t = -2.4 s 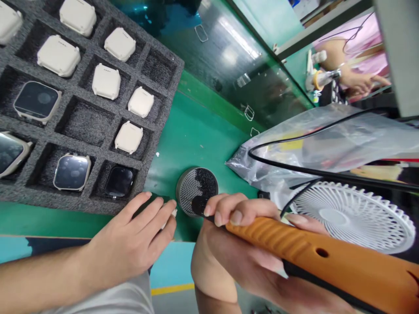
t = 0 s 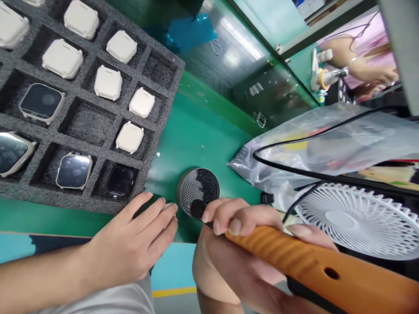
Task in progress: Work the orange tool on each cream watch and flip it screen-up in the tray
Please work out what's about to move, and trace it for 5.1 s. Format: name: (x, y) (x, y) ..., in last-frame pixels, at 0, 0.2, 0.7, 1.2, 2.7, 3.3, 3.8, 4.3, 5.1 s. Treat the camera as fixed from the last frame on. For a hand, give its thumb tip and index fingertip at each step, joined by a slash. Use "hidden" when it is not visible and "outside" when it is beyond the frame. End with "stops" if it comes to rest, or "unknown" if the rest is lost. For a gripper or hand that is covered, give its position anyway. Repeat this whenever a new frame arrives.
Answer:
orange electric screwdriver: (308, 264) (301, 256) (282, 277) (264, 270) (313, 256) (312, 270) (266, 266) (250, 260) (279, 285)
cream smartwatch body: (166, 209) (169, 214) (169, 214) (170, 214) (169, 216) (169, 213) (171, 213) (171, 212) (65, 134)
left hand: (166, 239)/(177, 218) (166, 234)/(174, 217) (167, 234)/(175, 218) (167, 235)/(175, 217) (163, 238)/(175, 219) (160, 233)/(177, 217) (165, 234)/(176, 216) (165, 234)/(175, 216) (72, 170)/(103, 150)
right hand: outside/(295, 235) outside/(294, 227) (311, 310)/(255, 265) (275, 290)/(234, 264) outside/(299, 225) outside/(329, 252) (293, 289)/(272, 261) (293, 299)/(226, 260) unknown

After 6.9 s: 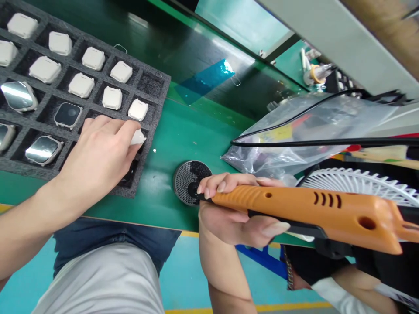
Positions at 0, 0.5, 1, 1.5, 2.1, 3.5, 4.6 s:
orange electric screwdriver: (295, 208) (287, 231) (231, 219) (232, 224) (237, 216) (231, 214) (255, 208)
cream smartwatch body: (137, 137) (165, 200) (165, 201) (166, 199) (166, 200) (167, 198) (169, 202)
left hand: (135, 141)/(137, 131) (166, 213)/(171, 204) (159, 211)/(169, 203) (160, 211)/(170, 200) (163, 212)/(169, 200) (158, 213)/(171, 201) (164, 218)/(172, 201)
right hand: (290, 224)/(262, 181) (346, 271)/(283, 205) (236, 238)/(246, 206) (243, 245)/(209, 227) (262, 234)/(236, 198) (258, 222)/(238, 203) (293, 242)/(256, 189)

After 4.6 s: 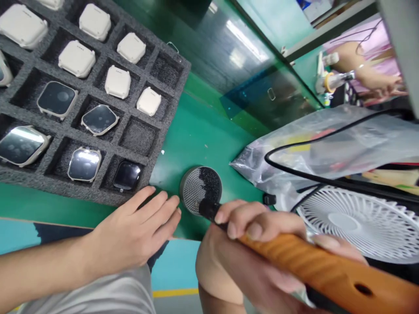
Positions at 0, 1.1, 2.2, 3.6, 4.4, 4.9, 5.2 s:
orange electric screwdriver: (314, 266) (312, 259) (254, 250) (321, 266) (268, 252) (263, 254) (292, 276)
left hand: (168, 230)/(178, 211) (165, 227)/(176, 212) (165, 226)/(176, 210) (167, 227)/(177, 213) (169, 229)/(178, 211) (169, 228)/(177, 211) (166, 221)/(175, 212)
right hand: outside/(319, 241) (380, 310)/(327, 227) (267, 241)/(227, 242) (393, 313)/(328, 231) (298, 270)/(287, 238) (280, 268)/(239, 246) outside/(286, 245)

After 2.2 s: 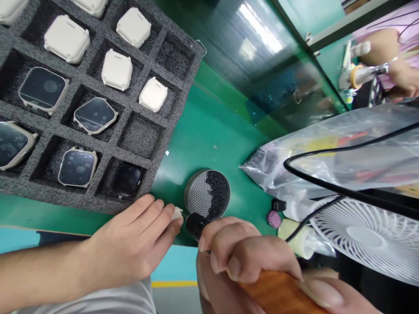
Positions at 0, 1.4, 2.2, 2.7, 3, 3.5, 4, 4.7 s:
orange electric screwdriver: (282, 292) outside (302, 298) (289, 292) outside hidden hidden outside
cream smartwatch body: (175, 214) (175, 213) (177, 213) (177, 212) (172, 214) (159, 154) (143, 139) (143, 139)
cream smartwatch body: (153, 94) (153, 94) (153, 94) (153, 94) (153, 94) (153, 94) (162, 94) (178, 219)
left hand: (167, 236)/(180, 218) (169, 236)/(181, 221) (171, 239)/(182, 219) (171, 238)/(181, 219) (169, 230)/(178, 219) (155, 180)/(174, 168) (158, 100)/(155, 74) (175, 228)/(184, 219)

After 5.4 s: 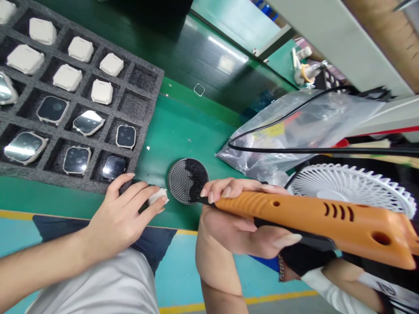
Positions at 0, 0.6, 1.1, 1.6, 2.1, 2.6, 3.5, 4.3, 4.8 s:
orange electric screwdriver: (301, 215) (256, 222) (232, 209) (231, 219) (273, 236) (315, 272) (304, 280) (262, 233) (225, 214)
cream smartwatch body: (158, 197) (159, 201) (158, 198) (159, 198) (163, 199) (173, 205) (164, 208) (162, 200) (161, 197)
left hand: (155, 206)/(165, 200) (155, 209)/(165, 204) (154, 208)/(165, 202) (156, 209)/(164, 201) (164, 198)/(165, 196) (172, 203)/(175, 210) (170, 203)/(164, 223) (154, 212)/(166, 201) (155, 211)/(165, 200)
right hand: (304, 237)/(269, 188) (310, 257)/(250, 195) (289, 245)/(233, 193) (262, 224)/(234, 196) (336, 272)/(269, 216) outside/(340, 249) outside/(328, 253) (325, 284)/(256, 208) (252, 226)/(230, 194)

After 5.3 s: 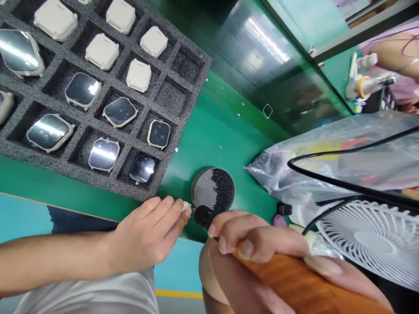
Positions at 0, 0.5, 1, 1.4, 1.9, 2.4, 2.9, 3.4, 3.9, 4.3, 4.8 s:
orange electric screwdriver: (298, 283) (292, 282) (389, 294) (369, 277) (366, 277) (326, 299) (303, 281) (294, 278) (388, 313) (381, 279) (378, 293)
cream smartwatch body: (185, 208) (186, 209) (185, 212) (187, 212) (186, 212) (186, 214) (187, 213) (186, 212) (182, 217) (187, 215) (186, 214)
left hand: (178, 223)/(188, 211) (179, 223)/(187, 210) (179, 228)/(188, 214) (172, 229)/(185, 218) (179, 227)/(191, 215) (187, 233)/(193, 218) (184, 231)/(192, 217) (184, 227)/(192, 217) (186, 233)/(193, 218) (183, 227)/(188, 217) (182, 227)/(193, 217)
right hand: (311, 299)/(306, 271) outside/(301, 259) outside/(382, 259) outside/(355, 246) outside/(357, 242) outside/(358, 297) (342, 306)/(331, 280) (298, 307)/(256, 263) unknown

